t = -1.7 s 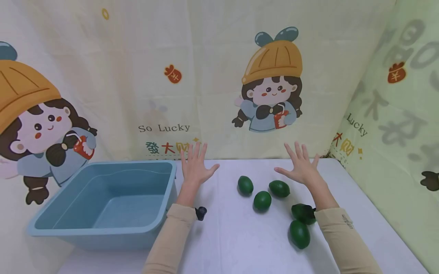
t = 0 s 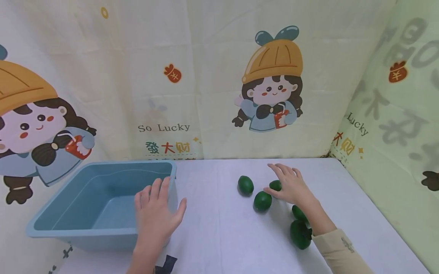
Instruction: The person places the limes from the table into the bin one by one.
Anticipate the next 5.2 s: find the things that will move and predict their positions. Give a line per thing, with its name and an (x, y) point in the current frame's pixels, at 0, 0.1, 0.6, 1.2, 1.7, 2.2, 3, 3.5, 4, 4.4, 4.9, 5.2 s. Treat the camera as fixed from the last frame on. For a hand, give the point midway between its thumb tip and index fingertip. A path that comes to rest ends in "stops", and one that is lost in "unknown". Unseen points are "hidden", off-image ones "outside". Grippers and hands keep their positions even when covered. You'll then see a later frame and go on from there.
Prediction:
green lime: (263, 202) (263, 202) (263, 202) (263, 202) (263, 202) (263, 202) (262, 201) (262, 200) (260, 198) (255, 192) (245, 185) (236, 179)
left hand: (174, 191) (170, 195) (149, 209) (131, 220) (123, 224) (116, 230) (114, 233) stops
right hand: (268, 179) (268, 180) (264, 188) (261, 197) (261, 200) (263, 203) (264, 202) (264, 202) (263, 199) (258, 195) (247, 187) (237, 182)

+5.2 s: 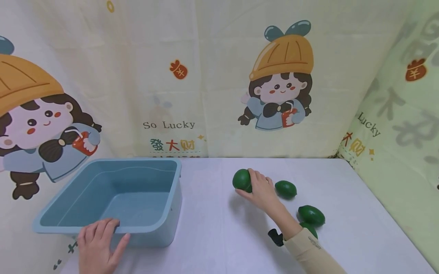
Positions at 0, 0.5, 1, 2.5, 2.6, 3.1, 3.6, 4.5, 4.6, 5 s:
green lime: (242, 180) (228, 173) (212, 167) (164, 172) (161, 173) (152, 182) (150, 188) (163, 193) stops
right hand: (243, 182) (228, 175) (211, 169) (162, 174) (159, 176) (150, 185) (146, 188) (152, 181) (155, 180) (167, 177)

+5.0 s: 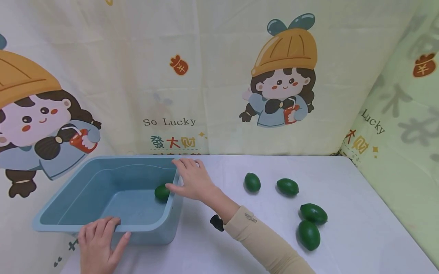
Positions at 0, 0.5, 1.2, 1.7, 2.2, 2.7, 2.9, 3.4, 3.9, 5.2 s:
right hand: (168, 175) (188, 170) (213, 168) (229, 167) (240, 169) (247, 174) (248, 175) (251, 179) stops

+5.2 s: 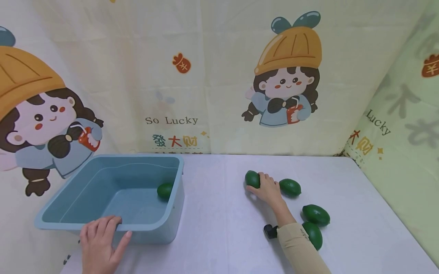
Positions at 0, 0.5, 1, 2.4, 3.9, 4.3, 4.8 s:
green lime: (253, 180) (251, 175) (246, 170) (211, 155) (171, 158) (159, 165) (152, 176)
right hand: (254, 181) (252, 177) (247, 172) (211, 159) (173, 164) (160, 171) (152, 181)

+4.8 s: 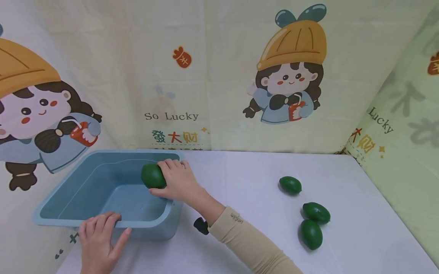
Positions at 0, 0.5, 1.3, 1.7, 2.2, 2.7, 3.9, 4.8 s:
green lime: (154, 177) (149, 183) (129, 208) stops
right hand: (151, 179) (147, 186) (149, 180) (164, 173) (192, 166) (227, 167) (275, 186) (305, 210)

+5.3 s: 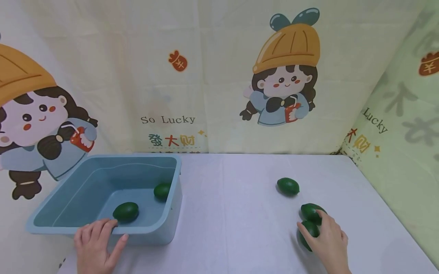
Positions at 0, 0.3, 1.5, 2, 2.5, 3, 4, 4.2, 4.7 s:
green lime: (308, 234) (308, 234) (310, 236) (310, 236) (310, 236) (306, 230) (281, 205) (276, 200) (256, 189)
right hand: (311, 220) (312, 225) (311, 239) (311, 241) (310, 241) (307, 234) (282, 207) (276, 201) (256, 191)

